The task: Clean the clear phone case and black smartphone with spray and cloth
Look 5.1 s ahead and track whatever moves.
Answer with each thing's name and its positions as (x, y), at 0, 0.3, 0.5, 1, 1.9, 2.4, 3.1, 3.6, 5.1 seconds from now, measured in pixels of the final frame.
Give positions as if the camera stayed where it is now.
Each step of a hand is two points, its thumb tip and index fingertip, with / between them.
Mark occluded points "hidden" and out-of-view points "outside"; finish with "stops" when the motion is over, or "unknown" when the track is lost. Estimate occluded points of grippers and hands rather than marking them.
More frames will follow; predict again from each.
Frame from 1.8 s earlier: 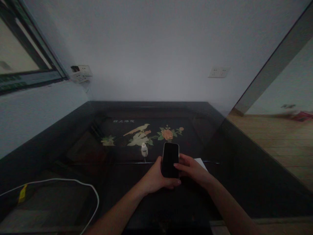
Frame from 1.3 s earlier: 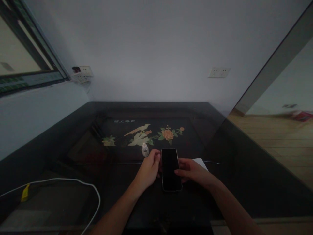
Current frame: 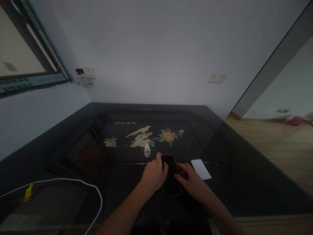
left hand: (165, 163)/(163, 157) (165, 163)/(163, 157) (167, 164)/(163, 157) (168, 195)/(164, 156) (169, 172)/(162, 154) (165, 158)/(163, 164) (171, 164)/(163, 157) (178, 167)/(165, 158) (177, 167)/(165, 157)
right hand: (176, 174)/(174, 164) (177, 174)/(174, 164) (177, 174)/(174, 164) (174, 176)/(174, 164) (177, 169)/(177, 161) (188, 148)/(190, 158) (183, 151)/(185, 160) (181, 152)/(183, 162) (179, 154)/(182, 164)

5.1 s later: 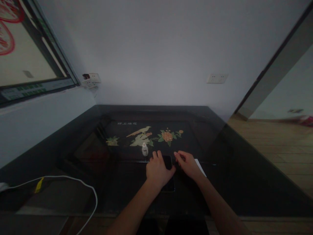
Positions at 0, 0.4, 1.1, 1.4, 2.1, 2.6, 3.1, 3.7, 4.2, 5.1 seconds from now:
black smartphone: (167, 173) (167, 173) (167, 173) (166, 174) (167, 175) (167, 174) (167, 170) (168, 164) stops
clear patterned phone case: (167, 174) (167, 174) (167, 174) (166, 174) (167, 175) (167, 174) (167, 170) (168, 165) stops
left hand: (173, 165)/(162, 156) (168, 166)/(157, 162) (158, 157)/(160, 156) (158, 158)/(161, 157) (158, 155)/(160, 156) (160, 156)/(162, 155) (159, 154)/(162, 151) (161, 150)/(164, 149) (157, 149)/(161, 145) (157, 148)/(163, 149)
right hand: (175, 153)/(178, 163) (174, 153)/(177, 163) (171, 159)/(175, 164) (168, 172)/(175, 170) (168, 172)/(175, 170) (168, 170)/(176, 169) (168, 160)/(169, 163) (169, 157)/(165, 157) (168, 162)/(165, 162) (170, 161)/(167, 160)

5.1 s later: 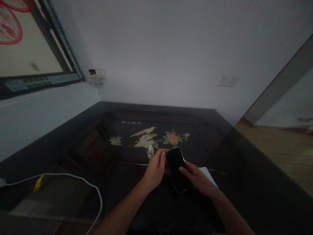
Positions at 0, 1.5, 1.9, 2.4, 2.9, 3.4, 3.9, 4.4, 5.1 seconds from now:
black smartphone: (178, 170) (174, 157) (176, 161) (176, 163) (174, 159) (172, 160) (171, 160) (182, 155) (183, 170)
clear patterned phone case: (178, 170) (171, 157) (175, 162) (174, 166) (171, 162) (169, 162) (167, 161) (171, 173) (165, 187)
left hand: (166, 152)/(171, 153) (172, 160)/(171, 162) (175, 163)/(174, 165) (177, 168)/(174, 170) (173, 164)/(170, 155) (173, 161)/(174, 155) (171, 161)/(168, 154) (160, 153)/(162, 152) (169, 161)/(167, 163)
right hand: (179, 168)/(174, 165) (175, 164)/(176, 150) (174, 167)/(177, 151) (178, 169)/(176, 156) (180, 170)/(174, 157) (177, 169)/(171, 157) (177, 172)/(170, 159) (186, 162)/(180, 152) (190, 150)/(185, 150)

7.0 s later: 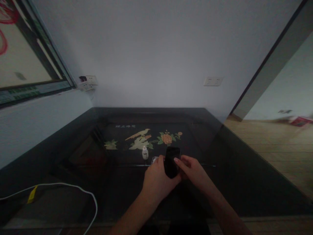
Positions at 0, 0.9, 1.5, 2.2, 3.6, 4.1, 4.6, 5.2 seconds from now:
black smartphone: (172, 162) (170, 171) (169, 171) (168, 170) (168, 171) (161, 164) stops
left hand: (179, 174)/(168, 162) (160, 188)/(161, 188) (172, 190)/(169, 184) (172, 191)/(167, 184) (172, 191)/(167, 184) (148, 149)/(144, 143) (149, 157)/(147, 151) (147, 157)/(146, 153)
right hand: (175, 159)/(175, 165) (175, 162)/(176, 153) (174, 162)/(174, 154) (175, 154)/(174, 153) (174, 156)/(172, 155) (188, 159)/(186, 158) (183, 162)/(181, 160) (142, 153)/(146, 150)

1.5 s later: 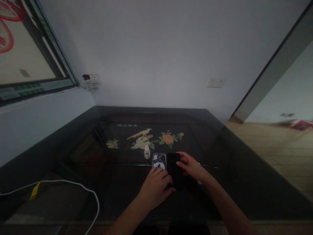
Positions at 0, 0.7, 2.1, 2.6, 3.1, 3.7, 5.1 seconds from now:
black smartphone: (175, 171) (175, 170) (174, 171) (168, 164) stops
left hand: (174, 191)/(171, 185) (174, 191)/(169, 184) (174, 192)/(169, 184) (150, 149)/(146, 143) (151, 157)/(149, 150) stops
right hand: (176, 163)/(176, 154) (177, 154)/(176, 154) (176, 156)/(174, 155) (190, 160)/(188, 158) (185, 163)/(183, 161) (144, 152)/(148, 150) (148, 152)/(148, 144)

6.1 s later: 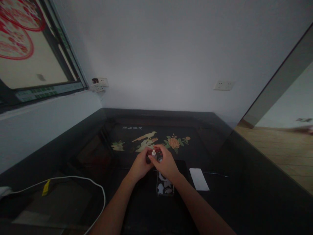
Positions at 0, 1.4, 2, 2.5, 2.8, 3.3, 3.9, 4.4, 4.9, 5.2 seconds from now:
white spray pump cap with tube: (154, 153) (154, 153) (157, 146) (182, 143) (201, 154) (203, 160) (200, 163) (201, 160) (178, 143) (158, 144)
left hand: (154, 161)/(154, 154) (154, 161)/(155, 154) (157, 161)/(154, 154) (156, 159)/(153, 154) (157, 157)/(150, 147) (200, 192)/(197, 186) (200, 193)/(197, 193) (196, 179)/(198, 178) (155, 163)/(153, 150) (155, 161)/(153, 157)
right hand: (152, 157)/(154, 147) (151, 157)/(154, 146) (156, 149)/(155, 144) (183, 143)/(181, 142) (203, 152)/(200, 150) (205, 158)/(201, 156) (201, 162)/(199, 162) (203, 158)/(199, 156) (179, 142)/(177, 141) (157, 143)/(158, 141)

